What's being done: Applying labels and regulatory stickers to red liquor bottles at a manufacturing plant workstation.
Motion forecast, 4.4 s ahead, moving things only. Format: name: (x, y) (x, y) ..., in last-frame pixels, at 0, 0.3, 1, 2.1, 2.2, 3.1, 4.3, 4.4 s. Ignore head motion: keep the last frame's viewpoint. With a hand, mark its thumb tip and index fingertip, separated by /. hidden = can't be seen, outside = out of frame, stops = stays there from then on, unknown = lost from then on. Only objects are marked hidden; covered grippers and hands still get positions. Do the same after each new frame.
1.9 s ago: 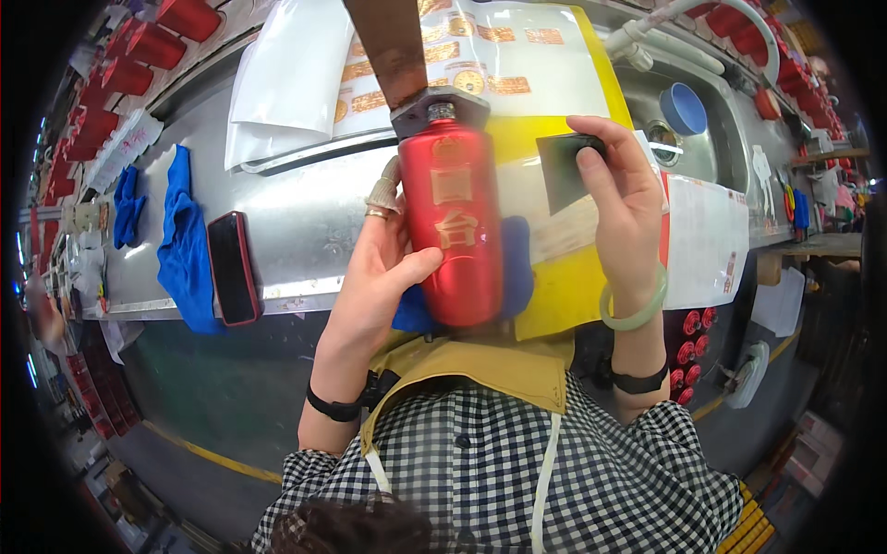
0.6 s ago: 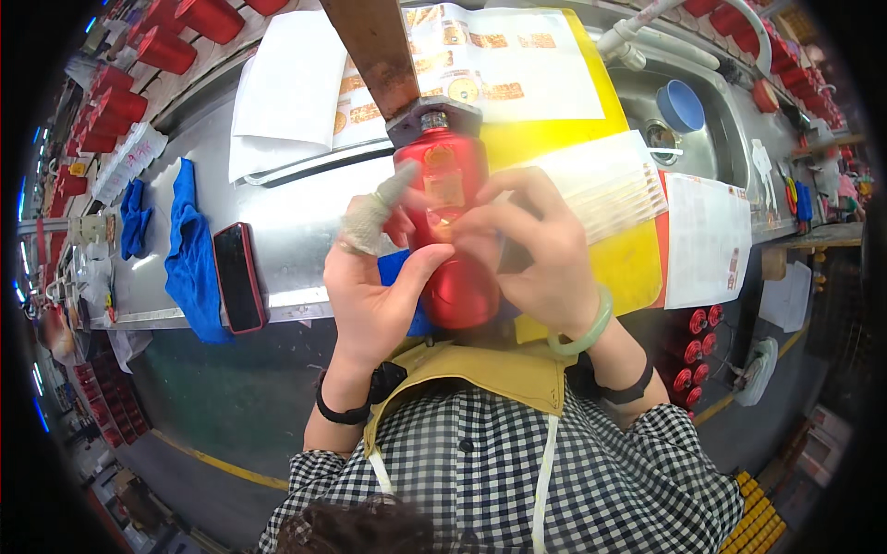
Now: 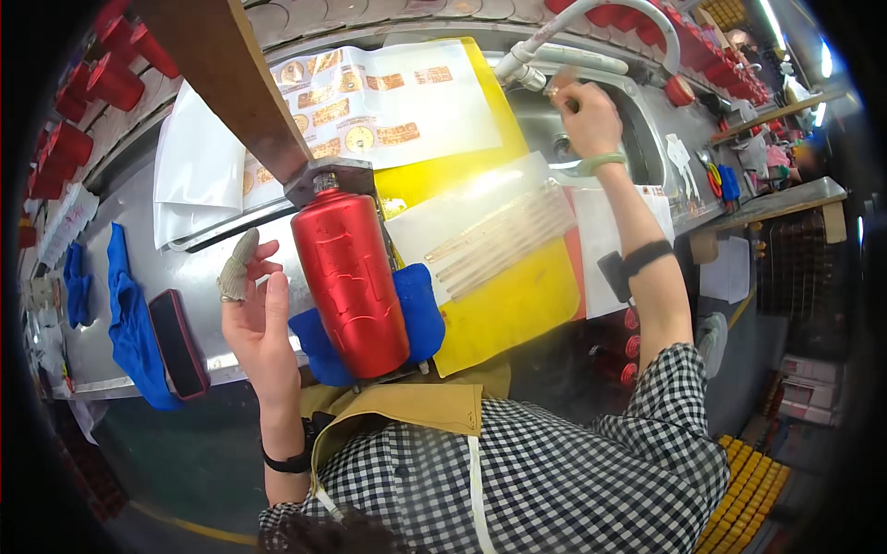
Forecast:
black squeegee card: hidden hidden hidden (390, 197) (389, 198) (412, 231) stops
gold Chinese-character decal: (561, 86) (540, 133) (348, 248) (355, 254) (355, 254) (357, 261) stops
left hand: (274, 277)/(251, 237) (280, 280)/(253, 236) (287, 257)/(297, 215) (370, 282)/(308, 221) (369, 282)/(311, 222) unknown
right hand: (567, 95)/(571, 89) (545, 139)/(545, 135) (387, 298)/(364, 281) (336, 214)/(357, 196) (334, 213)/(356, 196) (354, 244)/(366, 191) (345, 243)/(364, 189) (346, 243)/(364, 190)

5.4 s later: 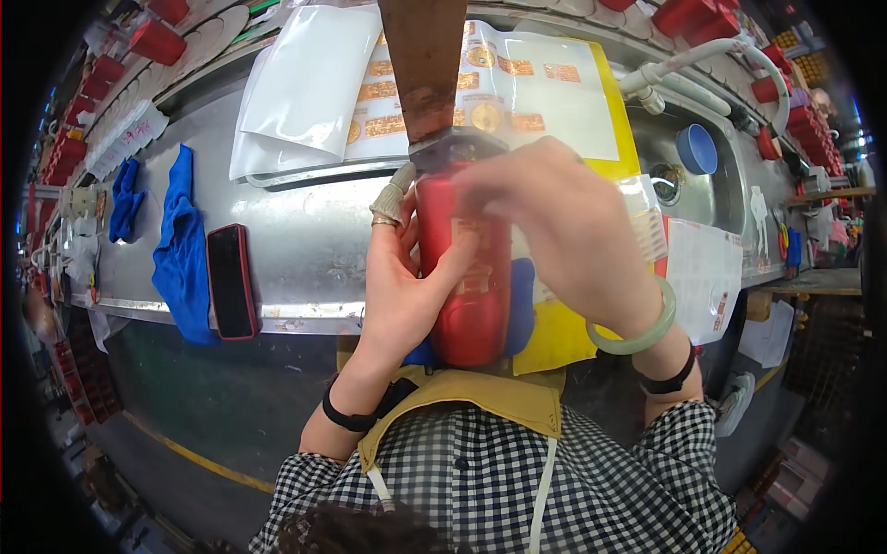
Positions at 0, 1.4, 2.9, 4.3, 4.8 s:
gold Chinese-character decal: (471, 245) (463, 227) (469, 237) stops
left hand: (469, 238)/(419, 170) (413, 238)/(410, 198) (335, 232)/(388, 195) (328, 222)/(382, 194) (310, 231)/(365, 198)
right hand: (509, 197)/(490, 163) (490, 323)/(481, 312) (462, 194)/(456, 179) (578, 132)/(579, 131) (509, 68)/(516, 61)

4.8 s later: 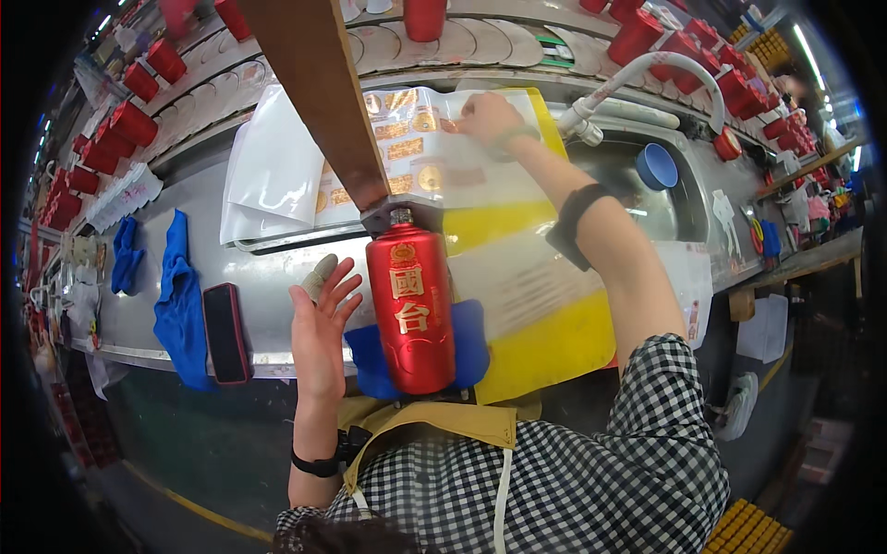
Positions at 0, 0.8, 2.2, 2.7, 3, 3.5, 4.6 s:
black squeegee card: hidden (468, 82) hidden (630, 183) (588, 213) (543, 244) (515, 391)
gold Chinese-character decal: (409, 288) (409, 288) (409, 288) (409, 288) (409, 288) (409, 288) (447, 253)
gold decal with round emblem: (427, 122) (429, 101) (597, 189) (562, 218) (535, 211) hidden (541, 223)
left hand: (289, 287)/(334, 258) (348, 265)/(335, 207) (333, 281)/(314, 228) (485, 241)/(498, 180) (394, 254)/(422, 191) (362, 278)/(373, 225) (437, 366)/(376, 304)
right hand: (459, 125)/(466, 118) (455, 88)/(447, 77) (607, 198)/(620, 197) (588, 182)/(583, 182) (557, 189)/(558, 186) (525, 259)/(544, 255) (477, 382)/(471, 378)

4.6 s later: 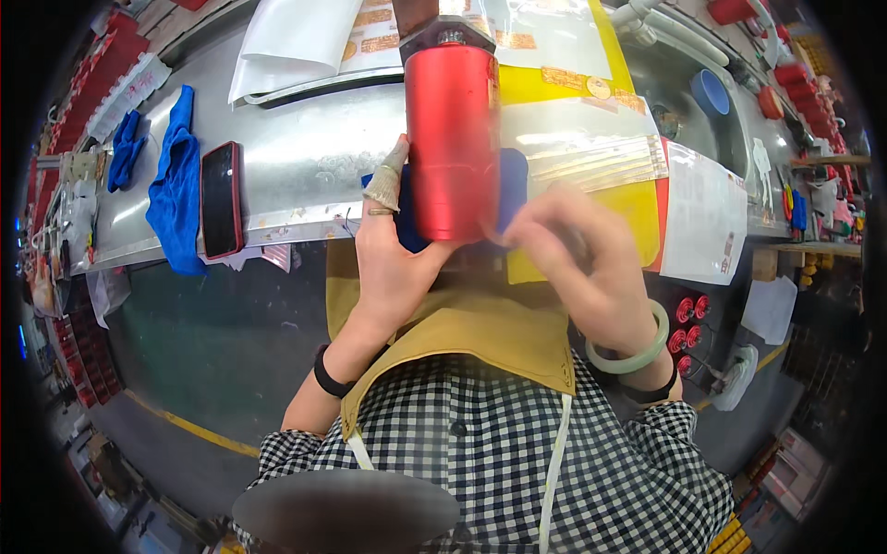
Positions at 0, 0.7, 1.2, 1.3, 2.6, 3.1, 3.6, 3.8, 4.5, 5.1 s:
black squeegee card: (571, 249) (542, 246) (544, 246) (543, 246) (549, 237) stops
gold Chinese-character decal: (493, 94) (495, 92) (496, 92) (497, 92) (470, 100) (442, 99) (439, 101) (422, 103) (416, 120) hidden
thin gold strip: (492, 234) (470, 236) (466, 237) (468, 237) (471, 234) (467, 233) (477, 233) stops
left hand: (467, 227)/(403, 143) (436, 232)/(402, 157) (433, 246)/(422, 218) (436, 244)/(431, 225) (434, 226)/(416, 205) (438, 228)/(419, 202) (456, 234)/(457, 226) (439, 225)/(438, 213) (441, 231)/(437, 228) (449, 232)/(448, 215)
right hand: (525, 232)/(516, 228) (504, 234)/(504, 235) (499, 237)/(508, 237) stops

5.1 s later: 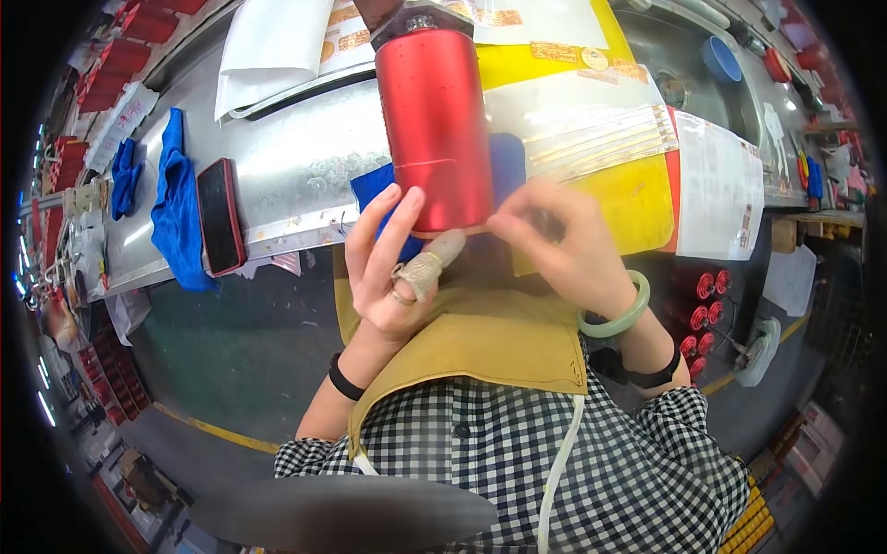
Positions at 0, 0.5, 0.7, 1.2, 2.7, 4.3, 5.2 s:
black squeegee card: (545, 226) (546, 223) (544, 223) (540, 223) (517, 244) stops
left hand: (443, 229)/(435, 215) (432, 230)/(427, 226) (444, 228)/(438, 217) (444, 229)/(439, 224) (424, 227)/(404, 200) (426, 227)/(423, 227) (431, 230)/(431, 221)
right hand: (493, 226)/(504, 222) (493, 223)/(504, 220) (491, 223)/(502, 219) (489, 225)/(503, 220) (507, 222)/(514, 209) (503, 210)/(510, 210) (490, 222)/(505, 214)

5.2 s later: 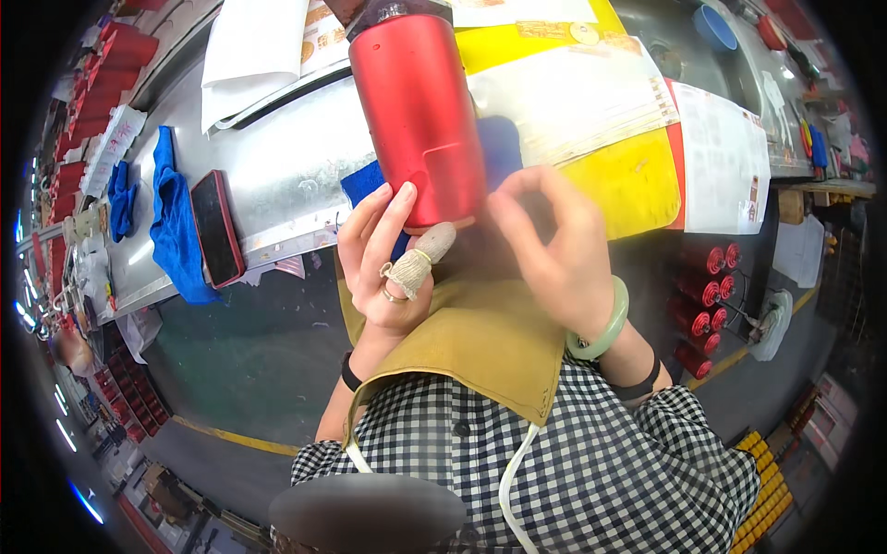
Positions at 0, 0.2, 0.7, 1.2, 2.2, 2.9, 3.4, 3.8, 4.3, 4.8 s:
black squeegee card: (518, 229) (526, 224) (540, 221) (529, 224) (521, 229) (521, 226) (518, 227) (544, 213) (580, 209) (596, 198)
gold Chinese-character decal: hidden hidden hidden hidden hidden hidden hidden hidden (435, 76) (369, 92)
left hand: (426, 224)/(424, 216) (431, 227)/(432, 218) (454, 222)/(443, 221) (460, 224)/(425, 189) (444, 224)/(442, 226) (449, 224)/(444, 231) (439, 224)/(439, 226) (466, 216)/(466, 211) (455, 220)/(450, 219) (449, 222)/(447, 219)
right hand: (485, 212)/(501, 202) (509, 191)/(513, 190) (530, 188)/(529, 186) (494, 221)/(509, 201) (478, 227)/(497, 209) (494, 208)/(500, 204) (474, 219)/(496, 204) (516, 192)/(523, 192) (590, 159)/(582, 161) (605, 147)/(596, 152)

